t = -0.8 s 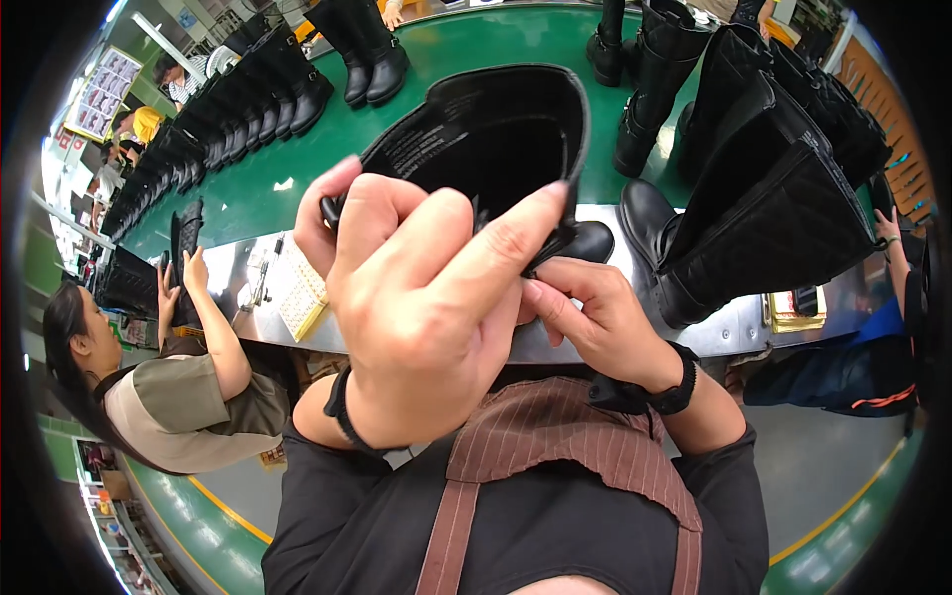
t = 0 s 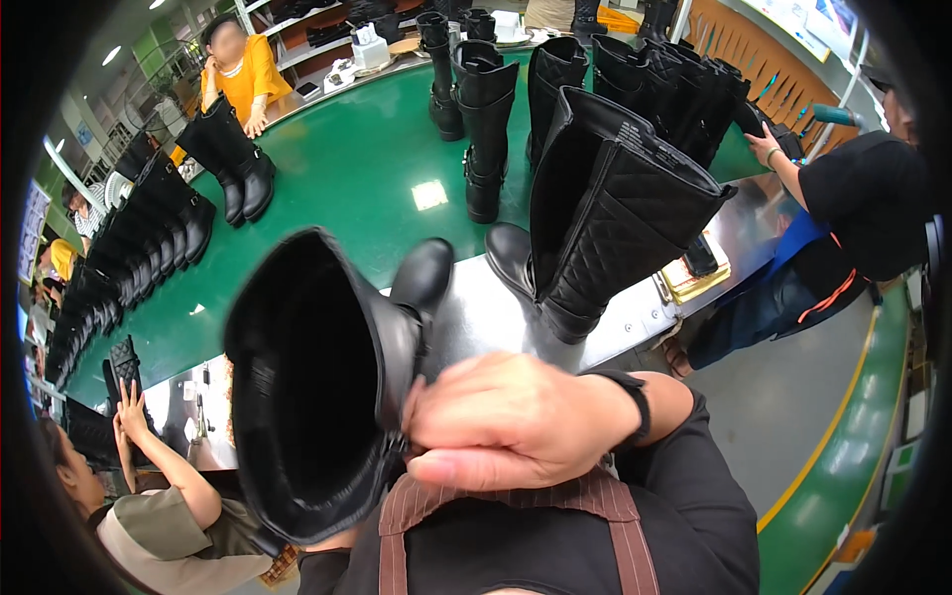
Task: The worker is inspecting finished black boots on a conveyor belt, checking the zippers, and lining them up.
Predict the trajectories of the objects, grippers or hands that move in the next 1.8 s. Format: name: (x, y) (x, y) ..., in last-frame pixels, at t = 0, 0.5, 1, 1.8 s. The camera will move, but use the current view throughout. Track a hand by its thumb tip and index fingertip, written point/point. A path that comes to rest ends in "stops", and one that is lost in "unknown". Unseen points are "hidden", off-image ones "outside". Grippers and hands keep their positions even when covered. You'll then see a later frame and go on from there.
black quilted tall boot: (339, 364) (284, 332) stops
black quilted tall boot: (602, 223) (602, 223) (609, 254) (612, 227)
left hand: (413, 383)/(391, 364) (395, 404)/(370, 429) (531, 245)/(523, 231) (550, 339)/(544, 344)
right hand: (433, 476)/(445, 453) (690, 252)/(656, 180) (700, 353)/(695, 335) (603, 332)/(617, 289)

